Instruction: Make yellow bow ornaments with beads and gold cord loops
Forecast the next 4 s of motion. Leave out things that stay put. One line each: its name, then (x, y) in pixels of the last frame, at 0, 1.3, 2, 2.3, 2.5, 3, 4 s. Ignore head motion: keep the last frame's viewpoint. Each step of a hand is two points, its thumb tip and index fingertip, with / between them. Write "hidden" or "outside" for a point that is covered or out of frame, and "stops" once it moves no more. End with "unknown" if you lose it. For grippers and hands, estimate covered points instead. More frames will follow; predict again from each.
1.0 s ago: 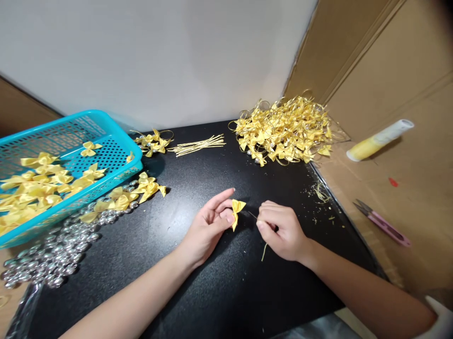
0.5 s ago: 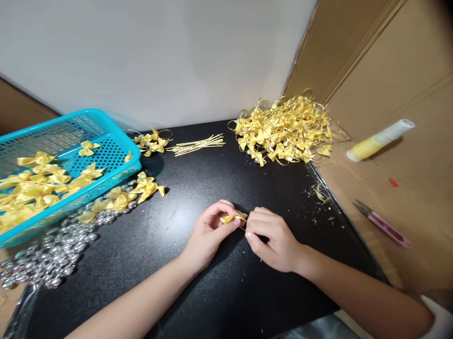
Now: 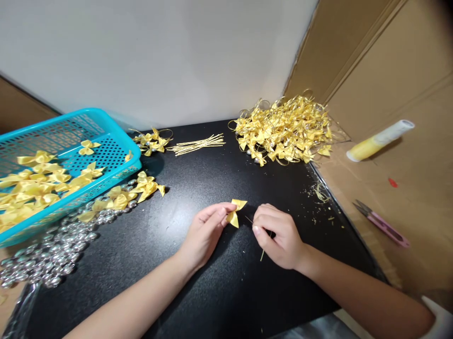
yellow ribbon bow: (236, 211) (238, 218) (239, 221) (242, 221) (242, 218) (244, 228) (212, 199)
long thin gold thread: (263, 253) (261, 255) (262, 254) (262, 254) (265, 246) (265, 249) (250, 209)
left hand: (229, 212)/(234, 208) (236, 227)/(239, 210) (239, 231)/(241, 213) (242, 229)/(243, 212) (244, 228)/(245, 211) (250, 233)/(253, 217) (209, 206)/(213, 194)
right hand: (255, 226)/(261, 242) (249, 227)/(256, 243) (248, 225)/(252, 240) (247, 219)/(247, 232) (253, 216)/(250, 210) (252, 215)/(252, 222) (291, 210)/(297, 209)

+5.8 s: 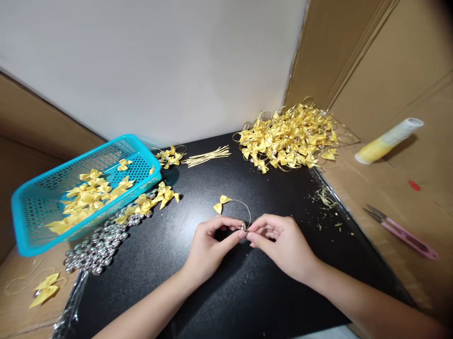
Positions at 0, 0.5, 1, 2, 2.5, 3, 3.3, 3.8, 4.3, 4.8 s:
yellow ribbon bow: (221, 203) (221, 203) (221, 203) (243, 224) (249, 230) (251, 224) (250, 220) (254, 223) (244, 213) (243, 208)
silver bead: (243, 227) (245, 228) (245, 229) (246, 229) (246, 228) (245, 220) (246, 221) (250, 220) (243, 216) (248, 218)
long thin gold thread: (246, 206) (245, 205) (245, 205) (213, 217) (221, 216) (229, 214) (247, 217) (272, 222) (282, 240) (269, 224)
left hand: (244, 233)/(244, 228) (246, 235)/(246, 230) (246, 233)/(248, 230) (187, 218)/(188, 224) unknown
right hand: (246, 236)/(247, 238) (246, 237)/(248, 233) (245, 238)/(244, 231) (246, 232)/(246, 232) (247, 231)/(245, 232) (247, 233)/(245, 217) (261, 222)/(260, 227) (318, 220)/(319, 229) (423, 272)/(403, 269) (331, 212)/(332, 223)

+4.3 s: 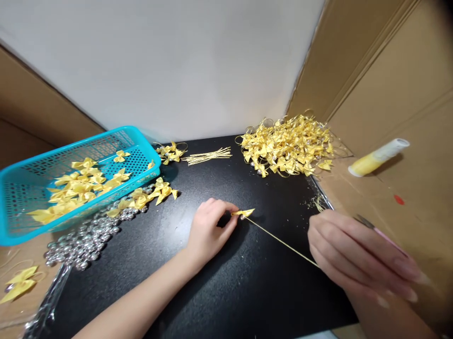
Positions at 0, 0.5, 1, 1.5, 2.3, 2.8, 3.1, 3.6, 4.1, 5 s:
long thin gold thread: (282, 242) (272, 224) (255, 219) hidden hidden hidden hidden hidden hidden hidden
left hand: (235, 214)/(237, 216) (242, 213)/(240, 213) (247, 217)/(242, 217) (246, 218)/(242, 219) (245, 222)/(241, 222) (246, 222)/(241, 222) (246, 222)/(240, 222) (246, 221)/(240, 223) (246, 224)/(240, 225) (245, 224)/(243, 225)
right hand: (411, 273)/(392, 272) (332, 216)/(331, 227) (257, 220)/(274, 238) (254, 219)/(263, 234) (253, 221)/(262, 234) (253, 220)/(261, 236) (252, 219)/(262, 234) (253, 221)/(262, 236) (252, 221)/(258, 238) (250, 218)/(251, 232)

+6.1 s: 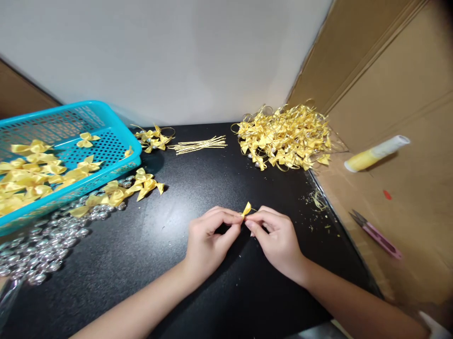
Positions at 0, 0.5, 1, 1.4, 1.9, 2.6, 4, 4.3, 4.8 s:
yellow ribbon bow: (246, 211) (246, 210) (247, 214) (246, 216) (245, 214) (245, 212) (244, 217) (243, 219) (240, 223)
right hand: (248, 221)/(244, 228) (247, 220)/(246, 223) (246, 225)/(247, 231) (245, 226)/(248, 233) (244, 225)/(244, 227) (251, 217)/(251, 209) (243, 233)/(242, 215) (245, 227)/(245, 224) (245, 218)/(245, 224)

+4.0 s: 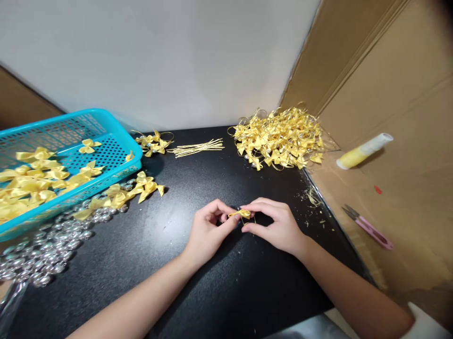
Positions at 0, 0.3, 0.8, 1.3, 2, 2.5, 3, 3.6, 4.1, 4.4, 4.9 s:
yellow ribbon bow: (241, 214) (241, 216) (238, 220) (245, 212) (243, 210) (242, 208) (239, 206) (219, 191) (221, 201) (222, 202) (236, 215)
long thin gold thread: (254, 223) (253, 225) (251, 228) (255, 222) (252, 231) (262, 212) (267, 204) (246, 177) (248, 189) (248, 184) (263, 187)
left hand: (240, 215)/(234, 220) (241, 218)/(237, 222) (239, 222)/(241, 225) (245, 217)/(248, 225) (241, 218)/(242, 225) (237, 213)/(239, 217) (238, 211)/(241, 210) (214, 197)/(211, 198) (216, 191)/(221, 192) (218, 194)/(225, 192) (238, 218)/(235, 211)
right hand: (241, 229)/(240, 212) (243, 223)/(243, 221) (243, 215)/(243, 221) (251, 208)/(251, 214) (245, 212)/(243, 217) (284, 193)/(285, 197) (348, 125)/(351, 133) (280, 131)/(283, 134) (261, 143)/(265, 148) (263, 141)/(269, 147) (290, 127)/(296, 135)

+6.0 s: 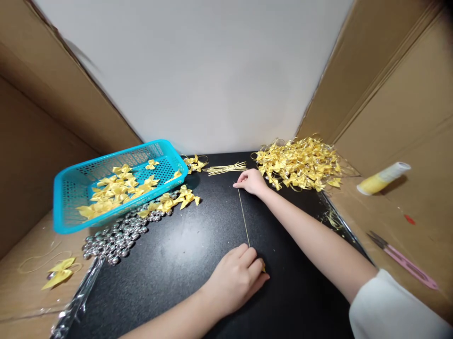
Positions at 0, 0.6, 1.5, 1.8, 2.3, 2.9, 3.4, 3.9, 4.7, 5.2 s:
yellow ribbon bow: (263, 267) (254, 266) stops
short gold cord piece: hidden (221, 168) (222, 164) (225, 166) (242, 206) (249, 217) (253, 226) (254, 227) (253, 243) (256, 246)
left hand: (265, 273)/(261, 271) (263, 269)/(262, 258) (259, 261)/(260, 260) (233, 226)/(235, 216) (230, 209)/(230, 216) (246, 223)/(244, 223) (249, 234)/(244, 235) (253, 237)/(245, 241) (243, 237)/(242, 236) (246, 239)/(248, 235)
right hand: (233, 186)/(237, 186) (232, 170)/(231, 172) (235, 165)/(231, 167) (238, 174)/(235, 176) (253, 207)/(252, 211) (252, 219)/(259, 224) (260, 219)/(265, 220) (261, 220)/(263, 220) (252, 234)/(253, 227) (253, 232)/(250, 236)

